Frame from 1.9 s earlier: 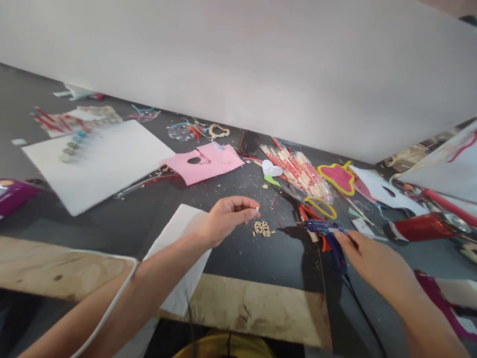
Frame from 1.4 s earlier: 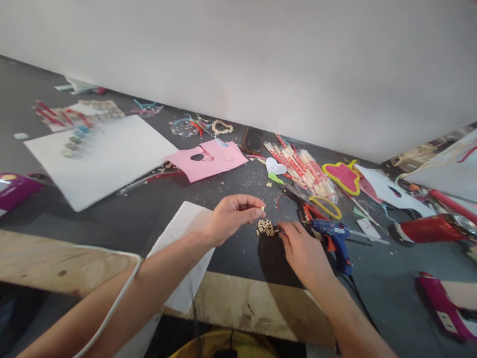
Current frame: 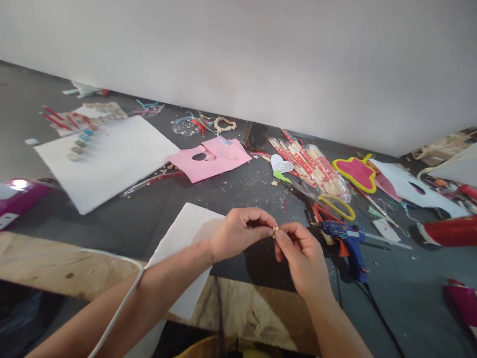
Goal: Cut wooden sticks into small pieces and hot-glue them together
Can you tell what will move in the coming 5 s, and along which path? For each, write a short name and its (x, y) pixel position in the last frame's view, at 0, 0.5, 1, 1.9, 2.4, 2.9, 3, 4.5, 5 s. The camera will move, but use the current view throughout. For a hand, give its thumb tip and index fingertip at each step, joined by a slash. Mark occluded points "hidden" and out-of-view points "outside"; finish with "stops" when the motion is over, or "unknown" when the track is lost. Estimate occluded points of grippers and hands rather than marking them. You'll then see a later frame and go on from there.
blue hot glue gun: (348, 239) (348, 239) (348, 239) (348, 239) (349, 241) (400, 262) (383, 259) (327, 269) hidden
small block of glued wooden pieces: (274, 233) (275, 231) (276, 231) (260, 258) stops
left hand: (275, 231)/(275, 229) (275, 230)/(275, 228) (276, 231)/(275, 230) (264, 232)/(261, 233) (265, 234)/(262, 236) (267, 231)/(270, 233) (272, 226)/(272, 226) (277, 227)/(273, 225) (273, 222)/(270, 219)
right hand: (276, 229)/(276, 236) (280, 230)/(277, 234) (276, 230)/(274, 236) (275, 256)/(266, 255) (345, 260)/(355, 255) (369, 262)/(367, 252) (357, 267)/(349, 260) (317, 280)/(307, 293) unknown

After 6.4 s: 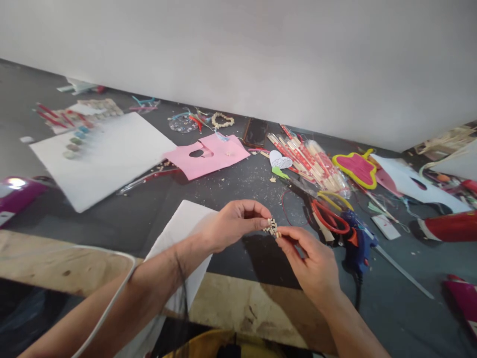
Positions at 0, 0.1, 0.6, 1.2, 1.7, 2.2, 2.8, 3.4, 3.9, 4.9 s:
left hand: (271, 223)/(269, 220) (273, 226)/(270, 222) (276, 234)/(272, 231) (276, 237)/(272, 234) (275, 234)/(273, 230) (275, 236)/(274, 234) (275, 237)/(275, 233) (273, 231)/(278, 227) (273, 230)/(276, 229) (269, 219)/(266, 226)

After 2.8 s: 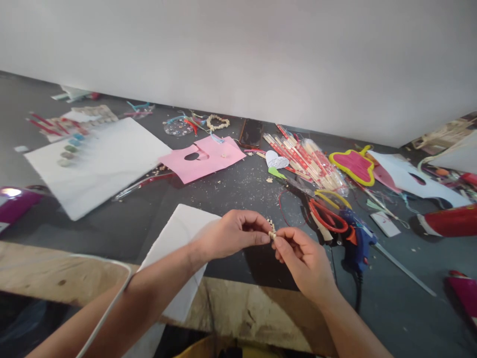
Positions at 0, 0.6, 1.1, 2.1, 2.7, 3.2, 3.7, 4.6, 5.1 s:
left hand: (271, 239)/(271, 234) (269, 232)/(274, 228) (270, 231)/(273, 229) (265, 220)/(262, 227) (266, 227)/(263, 229) (269, 233)/(272, 233) (272, 240)/(279, 236) (272, 238)/(274, 243) (272, 241)/(270, 243)

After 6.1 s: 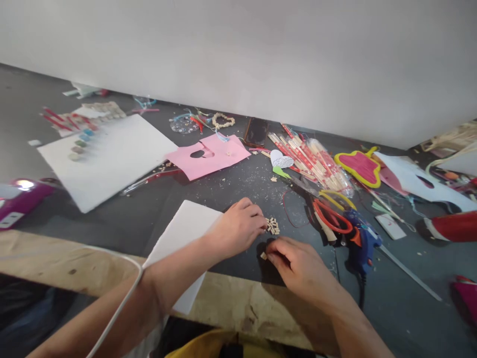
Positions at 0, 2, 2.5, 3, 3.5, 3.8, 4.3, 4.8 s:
blue hot glue gun: (364, 240) (365, 241) (384, 254) (334, 261) (328, 257) (327, 258) (326, 259) (369, 249)
left hand: (263, 226)/(263, 230) (274, 228)/(270, 222) (272, 222)/(272, 219) (272, 223)/(271, 218) (273, 225)/(273, 220) (273, 227)/(273, 221) (274, 225)/(273, 219) (273, 223)/(272, 220)
right hand: (273, 252)/(267, 257) (363, 247)/(378, 242) (370, 268)/(368, 253) (328, 278)/(314, 272) (321, 275)/(308, 272) (320, 276)/(309, 272) (320, 275)/(307, 272) (367, 254)/(348, 254)

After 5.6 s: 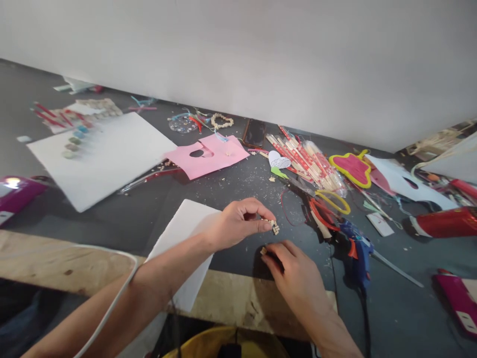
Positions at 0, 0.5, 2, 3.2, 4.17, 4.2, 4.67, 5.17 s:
small block of glued wooden pieces: (263, 251) (290, 235) (283, 237) (281, 241) (281, 237) (281, 237) (281, 236) (265, 267)
left hand: (274, 224)/(273, 222) (277, 229)/(280, 230) (275, 233)/(284, 233) (283, 238)/(280, 223) (282, 242)/(279, 236) (282, 242)/(279, 236) (281, 243)/(279, 234) (263, 222)/(269, 223)
right hand: (266, 254)/(263, 254) (291, 237)/(287, 236) (283, 238)/(277, 235) (284, 246)/(277, 239) (285, 244)/(279, 238) (285, 244)/(279, 238) (283, 244)/(278, 239) (271, 266)/(266, 269)

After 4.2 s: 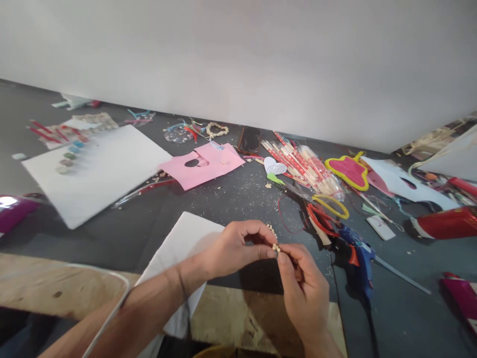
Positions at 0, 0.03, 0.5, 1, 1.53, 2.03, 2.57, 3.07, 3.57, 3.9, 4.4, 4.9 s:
blue hot glue gun: (359, 254) (359, 254) (359, 254) (359, 254) (359, 254) (365, 264) (373, 279) (330, 274) (328, 273) (327, 274) (360, 253) (349, 249)
small block of glued wooden pieces: (276, 248) (276, 248) (276, 247) (262, 279) (266, 275) stops
small cut wooden stick piece: hidden hidden hidden hidden hidden hidden (275, 239) (272, 235) (272, 236) (272, 235) (269, 232) (269, 232)
left hand: (278, 253)/(274, 246) (278, 253)/(274, 246) (277, 254)/(274, 244) (259, 232)/(266, 232) (263, 237)/(265, 240) (266, 240)/(264, 241) (273, 237)/(273, 238) (275, 237)/(269, 234) (275, 239)/(269, 234) (274, 237)/(268, 232) (270, 233)/(267, 230) (270, 233)/(266, 230)
right hand: (282, 255)/(275, 249) (282, 254)/(275, 248) (279, 255)/(274, 249) (269, 278)/(264, 281) (351, 277)/(346, 269) unknown

